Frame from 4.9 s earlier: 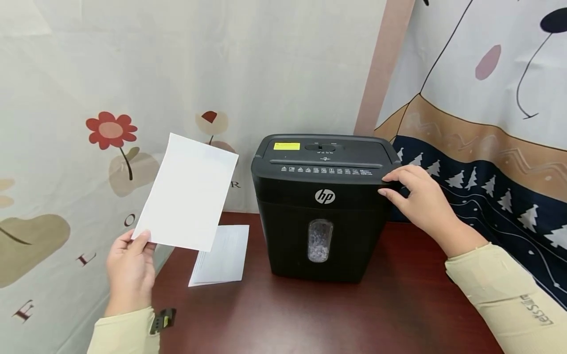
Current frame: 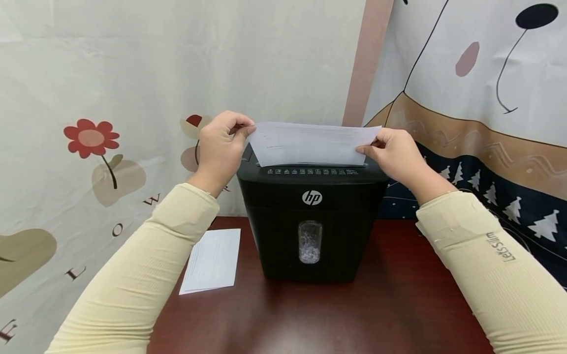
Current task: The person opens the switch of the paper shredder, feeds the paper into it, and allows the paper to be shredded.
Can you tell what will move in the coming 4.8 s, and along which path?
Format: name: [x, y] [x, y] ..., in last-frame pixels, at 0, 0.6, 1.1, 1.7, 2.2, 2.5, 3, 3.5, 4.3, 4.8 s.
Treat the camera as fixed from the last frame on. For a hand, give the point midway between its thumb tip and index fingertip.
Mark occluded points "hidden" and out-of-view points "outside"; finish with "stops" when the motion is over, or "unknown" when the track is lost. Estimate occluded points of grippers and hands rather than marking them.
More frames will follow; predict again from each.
white paper sheet: [313, 145] [314, 149] [314, 150] [312, 150] [312, 150] [311, 153] [309, 158] [306, 164] hidden hidden
right hand: [354, 149] [356, 156] [355, 160] [351, 161] [348, 160] [346, 160] [349, 162] [348, 164] [355, 166] [360, 167]

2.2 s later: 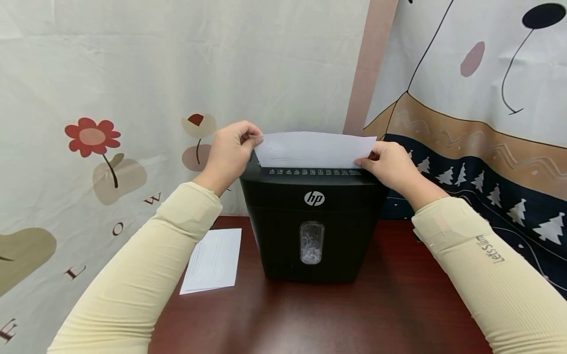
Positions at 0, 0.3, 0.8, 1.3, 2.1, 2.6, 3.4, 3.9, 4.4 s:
white paper sheet: [315, 150] [313, 154] [311, 158] [309, 165] hidden hidden hidden hidden hidden
left hand: [254, 139] [255, 146] [255, 155] [254, 156] [242, 157] [224, 160] [198, 187] [185, 214] [178, 237]
right hand: [351, 160] [349, 160] [352, 163] [352, 164] [358, 166] [363, 168] [371, 179] stops

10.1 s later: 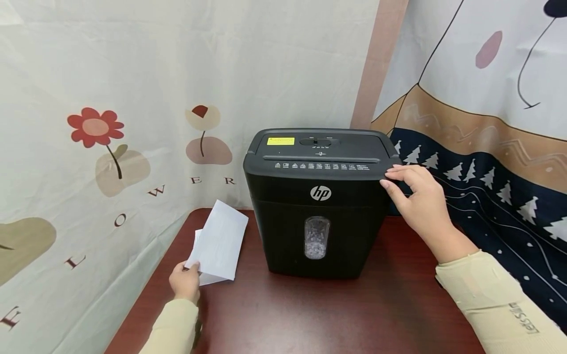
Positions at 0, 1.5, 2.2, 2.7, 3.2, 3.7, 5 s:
white paper sheet: [219, 242] [185, 226] [176, 208] [190, 196] [224, 213] [234, 247] [307, 149]
left hand: [186, 264] [141, 258] [122, 244] [130, 226] [167, 214] [205, 195] [233, 126]
right hand: [379, 179] [378, 179] [378, 179] [374, 174] [352, 182] [338, 205] [352, 168]

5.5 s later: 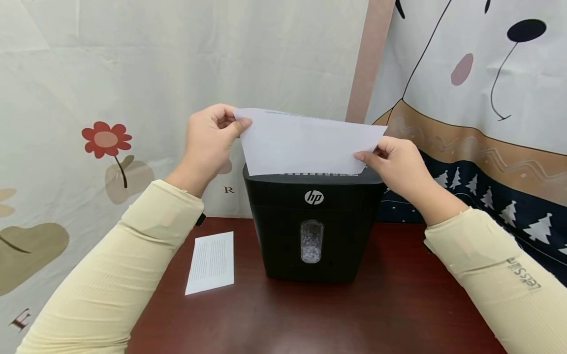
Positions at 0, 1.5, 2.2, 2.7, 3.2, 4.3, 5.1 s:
white paper sheet: [307, 145] [315, 145] [315, 148] [315, 148] [314, 150] [311, 164] hidden
left hand: [241, 123] [258, 128] [260, 135] [262, 136] [261, 141] [261, 158] [247, 158]
right hand: [351, 152] [354, 150] [352, 158] [350, 160] [349, 162] [351, 164] [356, 169]

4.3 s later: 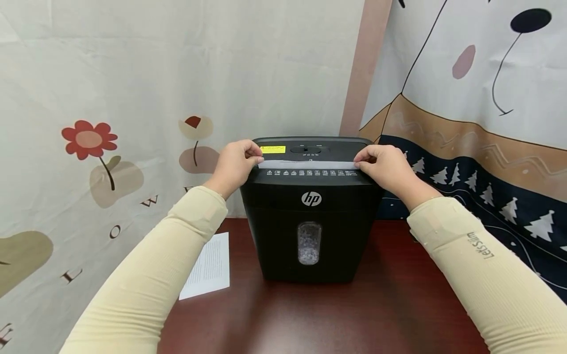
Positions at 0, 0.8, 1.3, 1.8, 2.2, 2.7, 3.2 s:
left hand: [254, 158] [240, 158] [218, 160] [196, 172] [182, 186] [171, 205] [165, 228]
right hand: [350, 164] [354, 169] [359, 172] [362, 176] [364, 181] [364, 185] [364, 187]

